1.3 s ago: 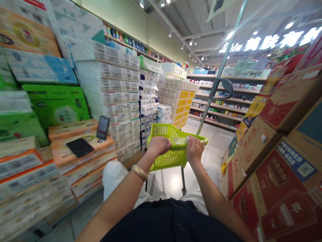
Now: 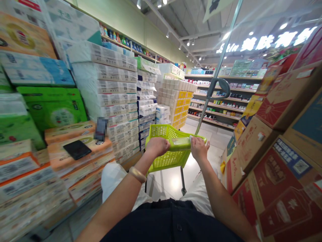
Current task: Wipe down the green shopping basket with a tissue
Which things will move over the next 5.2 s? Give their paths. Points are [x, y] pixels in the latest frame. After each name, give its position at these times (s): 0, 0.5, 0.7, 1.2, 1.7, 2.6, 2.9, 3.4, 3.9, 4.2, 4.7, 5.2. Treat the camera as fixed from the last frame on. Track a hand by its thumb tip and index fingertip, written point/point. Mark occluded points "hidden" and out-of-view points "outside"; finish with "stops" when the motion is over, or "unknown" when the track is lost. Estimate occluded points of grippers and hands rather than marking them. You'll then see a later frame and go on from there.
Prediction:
white tissue: [191, 138] [193, 138] [191, 139] [194, 139] [195, 139] [170, 140] [179, 137] [195, 140] [183, 141] [172, 141] [169, 139] [185, 137]
left hand: [168, 142]/[164, 148] [168, 142]/[164, 148] [167, 143]/[163, 148] [165, 142]/[161, 148] [163, 142]/[159, 148] [164, 142]/[160, 148] [164, 143]/[161, 148] [161, 142]/[157, 148] [160, 142]/[156, 149] [161, 142]/[157, 148] [169, 142]/[165, 148] [169, 143]/[166, 148]
right hand: [192, 138]/[189, 138] [195, 138]/[191, 138] [193, 138]/[190, 138] [195, 138]/[192, 139] [196, 139]/[192, 139] [170, 141]/[166, 138] [179, 134]/[178, 140] [197, 141]/[193, 141] [184, 141]/[183, 138] [171, 143]/[170, 138] [169, 138]/[170, 143] [185, 135]/[184, 138]

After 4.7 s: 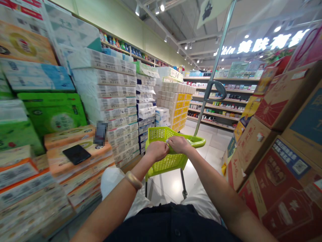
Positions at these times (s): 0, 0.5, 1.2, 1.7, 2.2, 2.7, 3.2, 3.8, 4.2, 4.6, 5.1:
white tissue: [169, 142] [184, 140] [184, 142] [185, 142] [179, 145] [175, 145] [171, 146] [169, 147] [191, 142] [190, 142] [194, 142]
left hand: [168, 145]/[165, 151] [169, 146]/[166, 151] [169, 146]/[166, 151] [160, 141]/[160, 147] [166, 143]/[166, 146] [164, 144]/[165, 144] [163, 145]/[163, 146] [163, 145]/[163, 148] [164, 146]/[163, 148] [163, 146]/[162, 148] [161, 146]/[161, 148]
right hand: [168, 141]/[170, 145] [185, 137]/[184, 140] [185, 143]/[183, 139] [186, 143]/[183, 140] [180, 146]/[177, 142] [176, 148]/[172, 144] [171, 150]/[167, 145] [168, 151]/[165, 146] [193, 142]/[189, 139] [192, 141]/[188, 139] [195, 142]/[192, 139]

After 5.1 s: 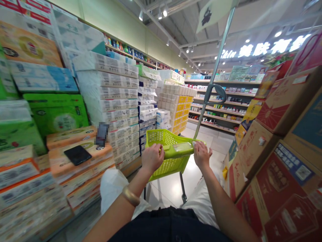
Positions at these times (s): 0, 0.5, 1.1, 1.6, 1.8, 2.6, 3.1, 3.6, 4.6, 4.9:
white tissue: [195, 145] [197, 144] [194, 144] [186, 145] [178, 146] [170, 148] [170, 149] [171, 148] [175, 146] [184, 143]
right hand: [196, 144]/[192, 142] [198, 145]/[195, 142] [196, 144]/[192, 142] [187, 146]/[184, 143] [179, 150]/[176, 145] [168, 155]/[164, 150] [170, 154]/[167, 149] [171, 152]/[167, 148] [176, 144]/[175, 148] [184, 141]/[183, 148]

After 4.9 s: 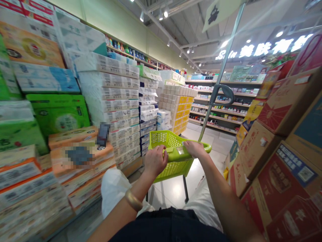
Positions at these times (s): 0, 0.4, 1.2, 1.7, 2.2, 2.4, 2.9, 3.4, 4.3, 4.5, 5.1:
white tissue: [185, 144] [174, 147] [190, 146] [173, 151] [179, 151] [171, 153] [186, 150] [201, 149] [174, 151] [178, 149] [174, 150]
right hand: [185, 142]/[184, 149] [174, 146]/[174, 151] [192, 146]/[188, 144] [175, 155]/[171, 150] [179, 155]/[176, 149] [171, 160]/[168, 153] [186, 154]/[183, 148] [202, 150]/[199, 146] [176, 153]/[172, 149] [179, 151]/[176, 147] [175, 151]/[171, 148]

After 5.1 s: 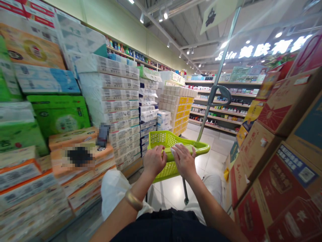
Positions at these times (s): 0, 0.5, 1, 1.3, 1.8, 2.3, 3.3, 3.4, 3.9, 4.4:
green shopping basket cart: [172, 157] [171, 157] [172, 157] [172, 157] [172, 157] [172, 157] [171, 157] [170, 157] [164, 156] [162, 160]
white tissue: [174, 151] [170, 150] [189, 146] [175, 149] [195, 147] [193, 147] [202, 149] [202, 148] [191, 150] [175, 155]
left hand: [164, 152]/[164, 150] [164, 151]/[165, 150] [164, 152]/[165, 149] [163, 152]/[164, 149] [163, 152]/[164, 149] [163, 152]/[164, 150] [160, 152]/[160, 149] [157, 151]/[158, 149] [139, 144]/[143, 144] [170, 145]/[173, 140]
right hand: [175, 152]/[171, 149] [169, 153]/[165, 152] [190, 146]/[187, 144] [176, 150]/[173, 147] [197, 146]/[193, 145] [195, 148]/[191, 145] [203, 146]/[199, 149] [202, 147]/[198, 149] [194, 149]/[190, 153] [178, 154]/[175, 161]

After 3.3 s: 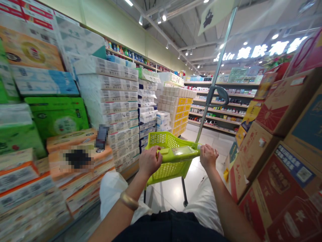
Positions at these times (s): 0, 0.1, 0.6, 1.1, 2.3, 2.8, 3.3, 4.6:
green shopping basket cart: [170, 158] [169, 158] [163, 157] [161, 161] [160, 162] [159, 159] [159, 161] [166, 154]
white tissue: [202, 149] [201, 149] [190, 151] [174, 156] [196, 121] [190, 119] [181, 147] [198, 70]
left hand: [159, 153]/[160, 151] [156, 152]/[157, 150] [139, 146]/[142, 146] [170, 146]/[172, 141] [184, 159]/[184, 144] [179, 156]/[179, 140] [176, 154]/[178, 139] [184, 100]/[187, 87]
right hand: [202, 147]/[198, 149] [201, 147]/[198, 149] [193, 150]/[189, 154] [177, 155]/[174, 162] [202, 108]/[196, 110] [194, 110]/[191, 115] [181, 146]/[180, 145] [200, 80]/[192, 70]

